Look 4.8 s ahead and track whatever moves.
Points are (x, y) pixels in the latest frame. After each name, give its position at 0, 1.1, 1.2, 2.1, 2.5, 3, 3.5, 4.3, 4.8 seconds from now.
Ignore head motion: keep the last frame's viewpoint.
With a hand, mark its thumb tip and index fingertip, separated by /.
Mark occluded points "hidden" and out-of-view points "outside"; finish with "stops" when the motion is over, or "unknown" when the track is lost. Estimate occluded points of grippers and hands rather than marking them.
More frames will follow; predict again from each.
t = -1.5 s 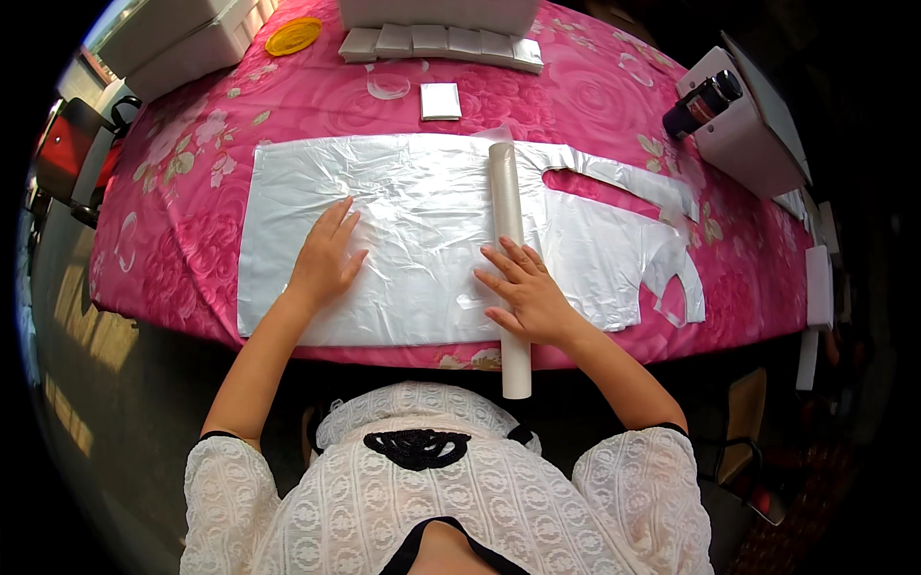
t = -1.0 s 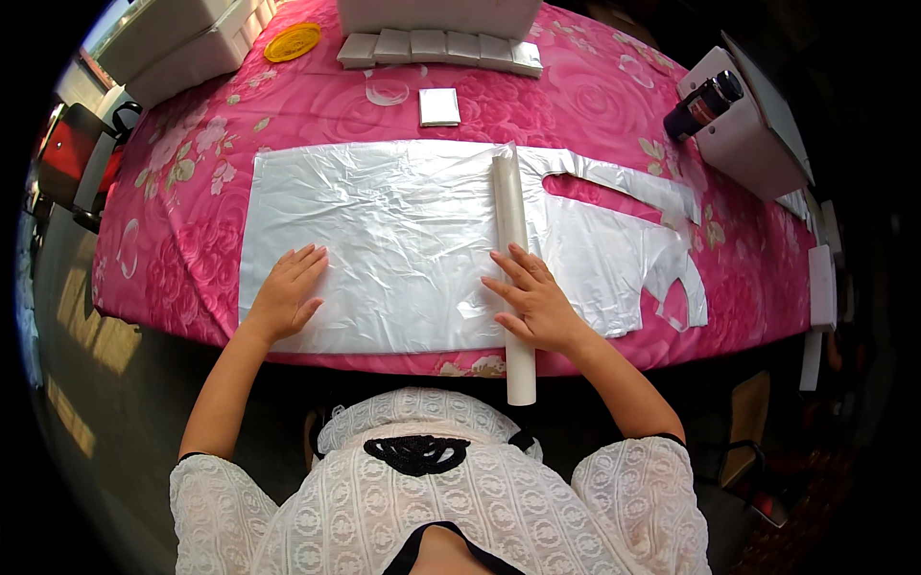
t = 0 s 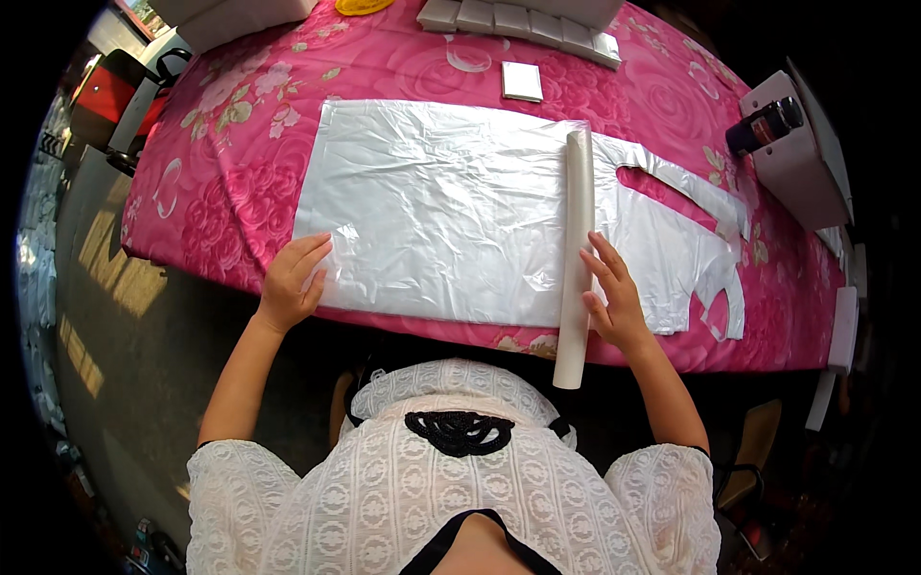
white plastic tube: (577, 259) (420, 238) (413, 235) (352, 223) (457, 227) (505, 226) (459, 276) (445, 288) (443, 296)
thin white plastic apron: (449, 216) (414, 209) (409, 204) (343, 185) (469, 178) (535, 196) (488, 251) (474, 264) (473, 269)
left hand: (320, 269)/(327, 245) (375, 369)/(387, 363) (375, 365)/(388, 363) (355, 360)/(362, 344) (450, 362)/(449, 324) (462, 304)/(478, 320) (413, 330)/(421, 352) (403, 348)/(408, 361) (396, 353)/(407, 365)
right hand: (578, 294)/(579, 253) (406, 283)/(383, 244) (383, 285)/(365, 247) (308, 230)/(353, 168) (433, 177)/(451, 153) (482, 234)/(492, 220) (553, 174)/(567, 173) (528, 192)/(522, 198) (528, 206)/(526, 210)

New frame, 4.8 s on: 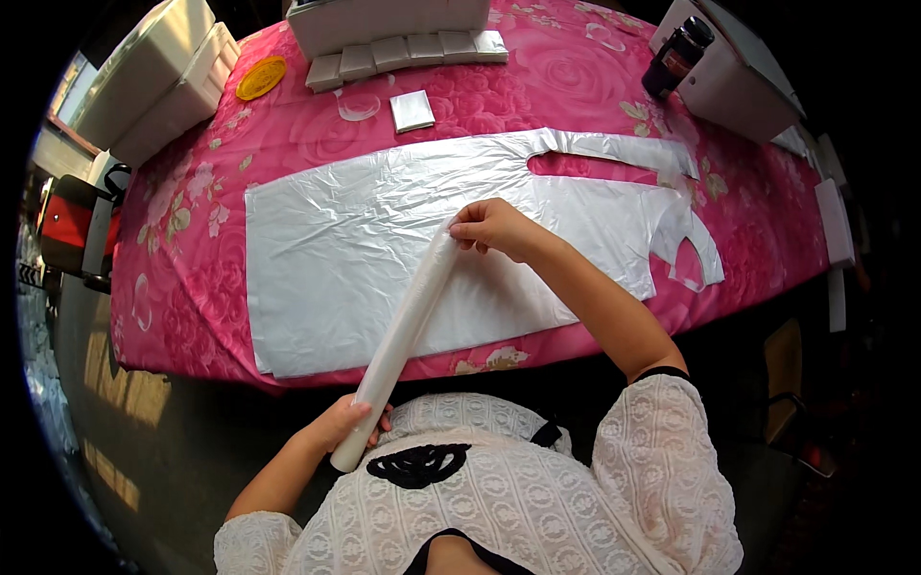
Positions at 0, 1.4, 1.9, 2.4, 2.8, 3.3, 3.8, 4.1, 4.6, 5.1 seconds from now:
white plastic tube: (403, 338) (450, 255) (447, 263) (593, 198) (579, 200) (484, 231) (513, 212) (523, 206) stops
thin white plastic apron: (416, 306) (451, 222) (444, 226) (446, 233) (448, 239) (448, 252) (450, 258) (452, 254) (457, 261) (458, 264)
left hand: (367, 403)/(389, 410) (432, 364)/(450, 318) (436, 366)/(450, 316) (438, 366)/(458, 319) (443, 309)/(422, 264) (457, 335)/(444, 287) (434, 328)/(415, 277) (448, 327)/(418, 276) (458, 373)/(452, 315) (453, 363)/(469, 301)
right hand: (449, 229)/(450, 233) (474, 155)/(472, 155) (466, 275)/(451, 240) (605, 229)/(614, 197) (602, 240)/(609, 206) (520, 250)/(504, 218) (544, 230)/(537, 196) (459, 288)/(434, 271) (473, 296)/(460, 288) (531, 219)/(519, 186)

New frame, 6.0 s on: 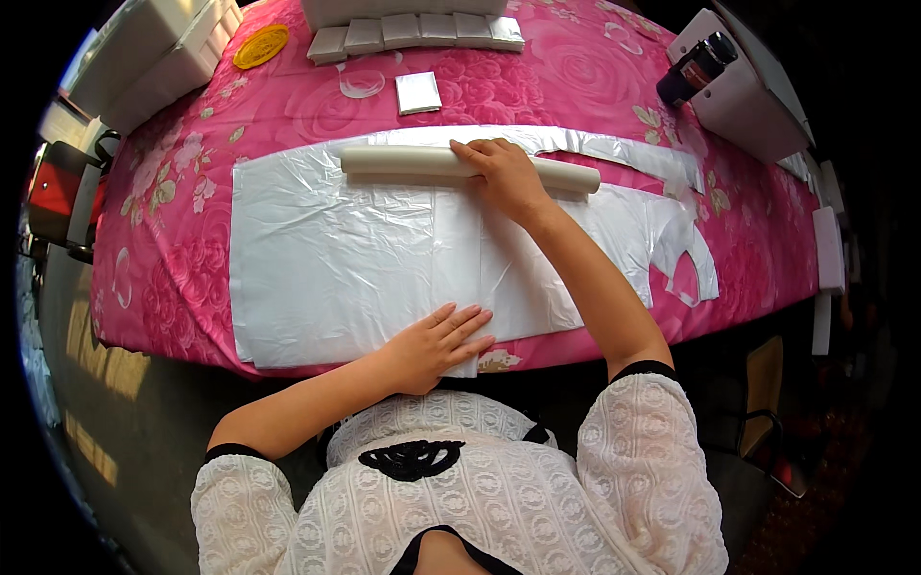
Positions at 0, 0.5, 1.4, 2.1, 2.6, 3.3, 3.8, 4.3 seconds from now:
white plastic tube: (471, 165) (481, 252) (461, 169) stops
thin white plastic apron: (456, 262) (452, 284) (455, 289) (456, 292) (459, 291) (458, 246) (456, 240) (453, 239)
left hand: (441, 369)/(490, 338) (447, 368)/(491, 344) (443, 382)/(463, 368) (429, 331)/(445, 310) (438, 330)/(453, 296) (481, 331)/(458, 261) (461, 306)/(455, 250) (437, 281)/(453, 253)
right hand: (478, 176)/(454, 145) (492, 260)/(462, 227) (475, 344)/(447, 313) (477, 316)/(459, 298) (486, 307)/(474, 294) (469, 259)/(482, 273) (483, 277)/(470, 249) (483, 245)/(462, 236)

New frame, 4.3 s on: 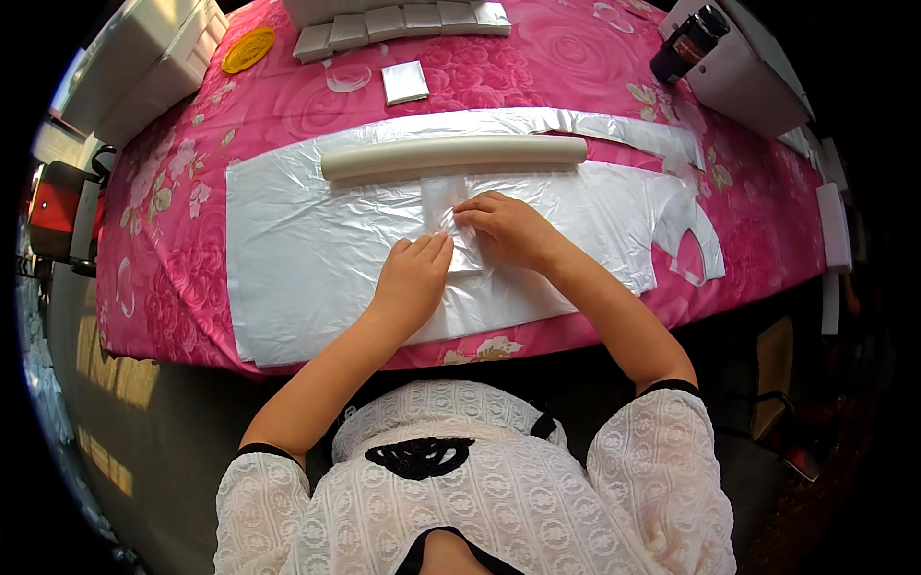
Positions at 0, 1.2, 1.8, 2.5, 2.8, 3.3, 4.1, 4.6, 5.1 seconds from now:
white plastic tube: (453, 154) (453, 154) (453, 154) (453, 154) (453, 154) (453, 154) (456, 240) (495, 243) (505, 241)
thin white plastic apron: (450, 223) (451, 251) (462, 259) (381, 343) (352, 375) (428, 77) stops
thin white plastic apron: (492, 187) (492, 187) (492, 187) (492, 187) (492, 187) (492, 187) (492, 187) (525, 218) (554, 207)
left hand: (435, 267)/(451, 237) (429, 261)/(405, 212) (488, 298)/(447, 214) (377, 383)/(387, 377) (364, 388)/(364, 379) (354, 342)/(340, 293) (471, 312)/(457, 244) (518, 312)/(521, 248) unknown
right hand: (481, 228)/(459, 220) (476, 256)/(479, 264) (469, 275)/(486, 261) (365, 335)/(363, 278) (365, 366)/(355, 346) (440, 81)/(452, 79) (499, 305)/(505, 269) (651, 221)/(663, 196) (556, 246)/(561, 204)

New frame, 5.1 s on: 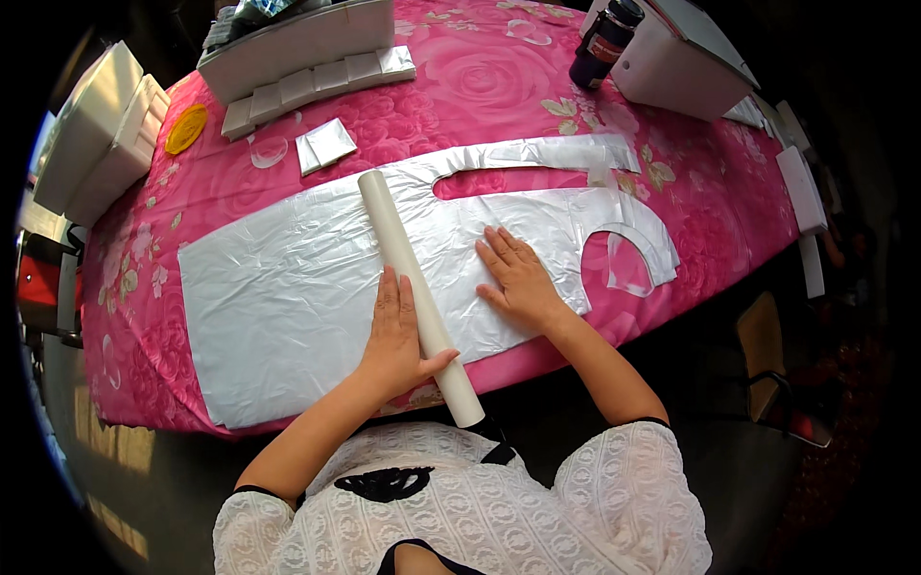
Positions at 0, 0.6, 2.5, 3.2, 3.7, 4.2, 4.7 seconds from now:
white plastic tube: (420, 295) (432, 291) (444, 298) (435, 290) stops
thin white plastic apron: (443, 262) (445, 261) (404, 278) (404, 269) (406, 271) (401, 268) (355, 285)
right hand: (482, 286)/(481, 243) (642, 229)/(645, 222) (481, 401)/(496, 395) (424, 164)/(409, 177) (657, 108)/(642, 99) (390, 85)/(402, 50) (199, 372)/(171, 340)

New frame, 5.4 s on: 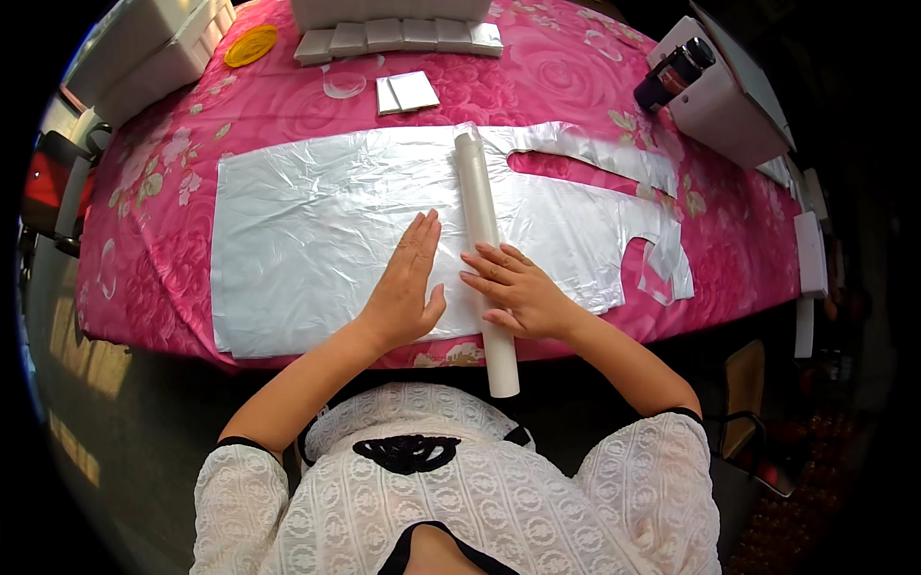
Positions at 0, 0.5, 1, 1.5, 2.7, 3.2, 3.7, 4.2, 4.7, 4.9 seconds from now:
white plastic tube: (485, 262) (327, 277) (252, 286) (258, 262) (343, 236) (357, 243) (345, 333) (347, 338) (327, 392) (370, 358)
thin white plastic apron: (374, 241) (328, 246) (255, 251) (275, 199) (357, 184) (376, 196) (365, 299) (365, 305) (504, 222) (471, 236)
left hand: (437, 287)/(440, 223) (281, 377)/(293, 360) (285, 382)/(296, 385) (295, 412)/(319, 395) (369, 365)/(371, 330) (326, 340)/(374, 324) (311, 393)/(342, 405) (321, 404)/(338, 398) (292, 452)/(302, 437) (290, 415)/(296, 383)
right hand: (483, 316)/(466, 276) (359, 301)/(335, 268) (228, 298)/(207, 268) (242, 232)/(256, 207) (315, 256)/(321, 223) (323, 272)/(342, 247) (449, 160)/(459, 152) (404, 219)/(407, 227) (568, 154)/(565, 158) (536, 154)/(534, 157)

